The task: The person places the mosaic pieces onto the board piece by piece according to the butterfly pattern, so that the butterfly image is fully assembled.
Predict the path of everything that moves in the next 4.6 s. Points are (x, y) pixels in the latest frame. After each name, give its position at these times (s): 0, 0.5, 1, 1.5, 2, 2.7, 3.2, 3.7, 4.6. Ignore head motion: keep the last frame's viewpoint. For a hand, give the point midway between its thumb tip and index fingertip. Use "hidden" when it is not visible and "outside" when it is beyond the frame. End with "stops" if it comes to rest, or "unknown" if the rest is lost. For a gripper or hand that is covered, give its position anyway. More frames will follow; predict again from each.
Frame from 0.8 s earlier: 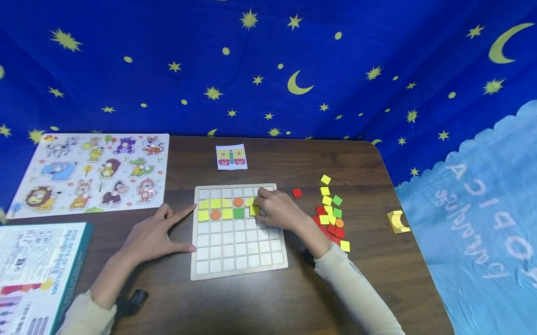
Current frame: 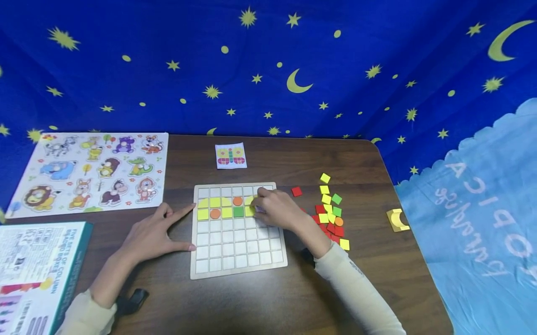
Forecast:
orange round tile: hidden hidden (294, 218) (289, 216) (265, 210) (260, 210) stops
right hand: (252, 210) (284, 215) (292, 221) (287, 218) (263, 211) (257, 210) (265, 208) (307, 192) (326, 192)

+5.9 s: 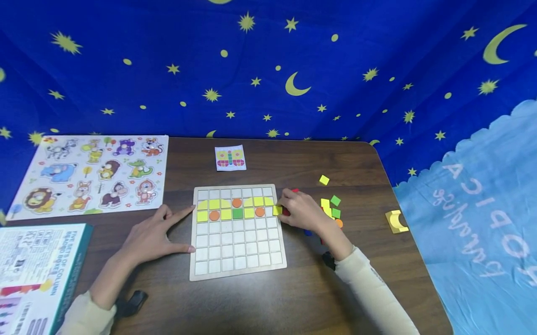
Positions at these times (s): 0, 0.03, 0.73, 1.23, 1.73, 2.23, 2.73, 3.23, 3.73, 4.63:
yellow quarter-circle tile: (331, 220) (331, 220) (331, 220) (331, 220) (331, 220) (331, 220) (331, 220) (332, 221) (331, 220) (274, 217)
right hand: (277, 211) (276, 211) (269, 212) (274, 208) (301, 202) (326, 215) (332, 223) (331, 224) (330, 223) (273, 219)

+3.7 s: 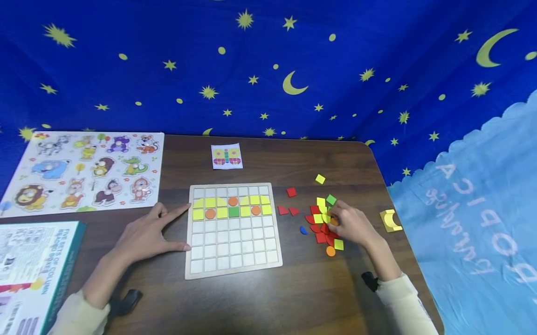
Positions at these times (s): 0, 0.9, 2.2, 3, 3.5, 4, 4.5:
yellow quarter-circle tile: (326, 219) (270, 215) (221, 224) (198, 227) stops
right hand: (326, 222) (270, 218) (222, 225) (201, 227) (197, 226) (199, 227) (224, 221)

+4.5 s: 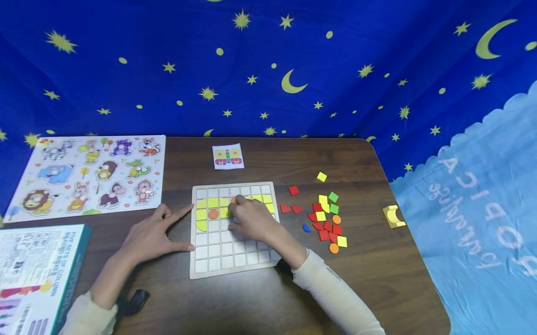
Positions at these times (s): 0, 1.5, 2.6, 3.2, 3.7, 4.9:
red square tile: (294, 190) (294, 190) (294, 190) (295, 191) (290, 195) (229, 220)
right hand: (227, 221) (288, 211) (295, 194) (296, 197) (290, 199) (228, 222)

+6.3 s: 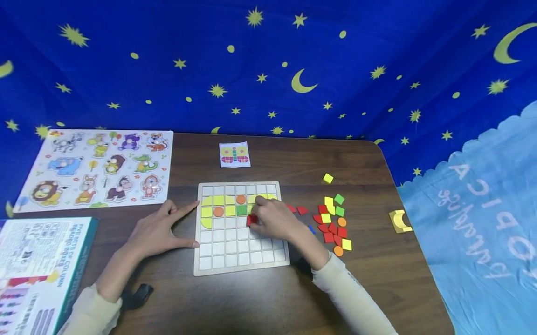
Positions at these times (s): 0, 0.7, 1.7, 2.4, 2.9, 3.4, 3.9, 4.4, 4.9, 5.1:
red square tile: (252, 221) (295, 228) stops
yellow square tile: (329, 200) (329, 200) (329, 200) (329, 201) (328, 200) (311, 198) (268, 207) (232, 221) (218, 222) (218, 222)
right hand: (250, 222) (293, 229) (328, 201) (330, 202) (329, 204) (311, 202) (267, 209) (234, 223) (221, 222) (220, 222)

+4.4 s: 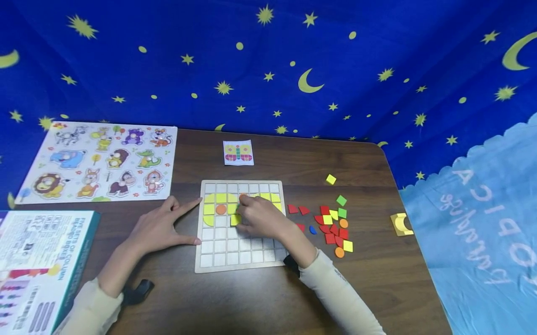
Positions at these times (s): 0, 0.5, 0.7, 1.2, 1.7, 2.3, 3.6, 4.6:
yellow square tile: (235, 220) (221, 220) stops
yellow square tile: (331, 179) (331, 179) (331, 179) (331, 179) (331, 179) hidden (305, 187) (244, 218)
right hand: (236, 221) (223, 220) (222, 220) (220, 223) (260, 199) (318, 179) (306, 190) (244, 220)

